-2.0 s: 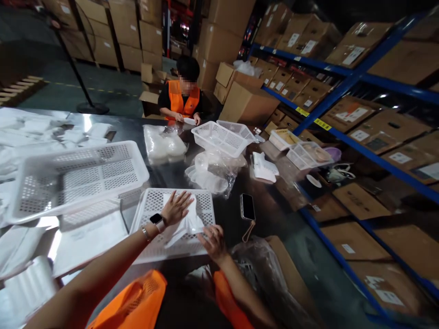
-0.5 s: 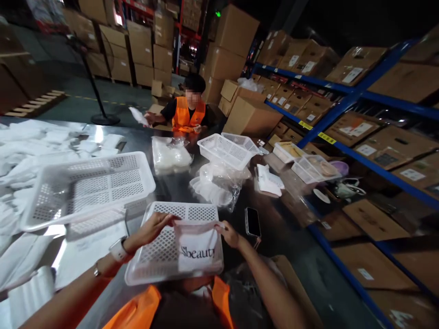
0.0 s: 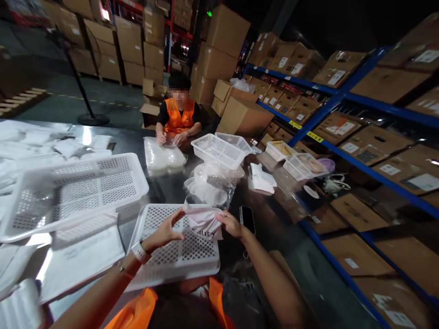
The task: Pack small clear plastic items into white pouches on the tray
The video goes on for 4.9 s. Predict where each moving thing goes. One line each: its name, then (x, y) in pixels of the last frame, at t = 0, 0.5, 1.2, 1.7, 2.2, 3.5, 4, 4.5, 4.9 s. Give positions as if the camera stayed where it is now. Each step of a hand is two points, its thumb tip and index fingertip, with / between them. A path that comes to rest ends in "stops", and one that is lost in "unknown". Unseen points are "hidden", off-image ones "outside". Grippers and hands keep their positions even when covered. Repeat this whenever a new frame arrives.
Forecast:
white pouch: (204, 222) (188, 230) (193, 231) (189, 237) (190, 232) hidden hidden hidden hidden
white pouch: hidden hidden hidden hidden hidden (88, 253) (96, 247) (139, 240) (172, 235)
clear round plastic pad: hidden hidden hidden hidden hidden hidden hidden (220, 197) (202, 231)
left hand: (183, 239)/(188, 208) (174, 241)/(179, 243) (175, 230)/(175, 240) (169, 232)/(170, 238) (171, 231)/(177, 221) (83, 272)/(93, 264) (77, 243)/(77, 240) unknown

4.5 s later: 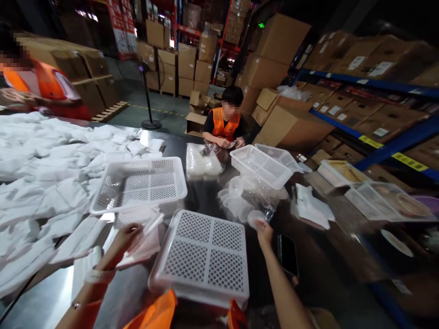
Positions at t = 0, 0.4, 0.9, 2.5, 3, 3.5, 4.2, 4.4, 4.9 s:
white pouch: (171, 241) (201, 247) (208, 247) (212, 221) (207, 234) (207, 237) (201, 237) (203, 244) (207, 246)
clear round plastic pad: (256, 219) (233, 253) (208, 295) hidden hidden hidden hidden hidden hidden
right hand: (253, 218)/(253, 223) (225, 267)/(218, 251) (217, 309)/(215, 304) unknown

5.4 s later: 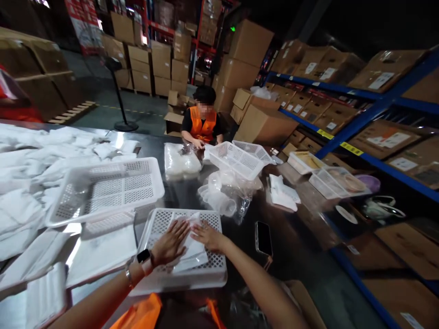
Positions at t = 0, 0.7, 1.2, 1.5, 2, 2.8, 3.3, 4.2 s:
white pouch: (190, 243) (187, 230) (188, 235) (188, 235) (189, 236) (188, 240) hidden hidden
white pouch: hidden hidden hidden hidden hidden hidden (102, 250) (118, 233)
left hand: (182, 246)/(191, 230) (169, 249)/(176, 248) (170, 234)/(171, 241) (170, 232)/(172, 237) (173, 231)/(170, 235) (185, 238)/(188, 239) (83, 226)/(93, 224) (113, 231)/(116, 228)
right hand: (203, 242)/(190, 237) (206, 245)/(200, 247) (205, 232)/(202, 241) (205, 230)/(203, 236) (203, 232)/(205, 231) (201, 229)/(195, 222) (224, 206)/(222, 204) (233, 207)/(228, 206)

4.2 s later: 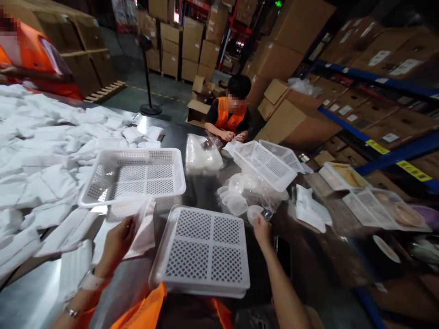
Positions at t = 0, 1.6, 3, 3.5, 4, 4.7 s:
white pouch: (139, 226) (194, 247) (205, 247) (206, 249) (207, 254) (206, 253)
left hand: (135, 223)/(137, 219) (175, 262)/(189, 250) (186, 269)/(180, 273) (191, 272)/(182, 281) (196, 271)/(187, 269) (193, 266)/(187, 253)

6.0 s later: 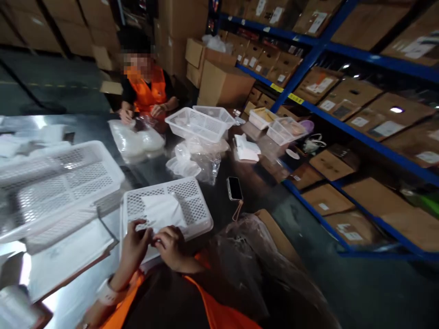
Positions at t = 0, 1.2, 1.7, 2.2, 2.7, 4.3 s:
white pouch: (163, 215) (163, 212) (164, 214) (164, 228) (164, 223) (159, 218)
right hand: (151, 243)/(152, 240) (156, 235)/(155, 234) (153, 238)/(152, 243) unknown

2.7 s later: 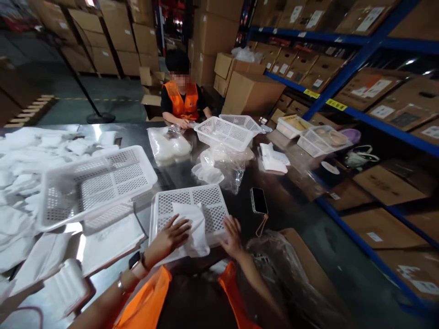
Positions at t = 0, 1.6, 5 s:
white pouch: hidden (109, 248) (108, 236)
left hand: (181, 236)/(192, 237) (179, 238)/(177, 227) (123, 239)/(126, 241)
right hand: (222, 236)/(222, 222) (198, 222)/(197, 227) (207, 182)/(206, 185)

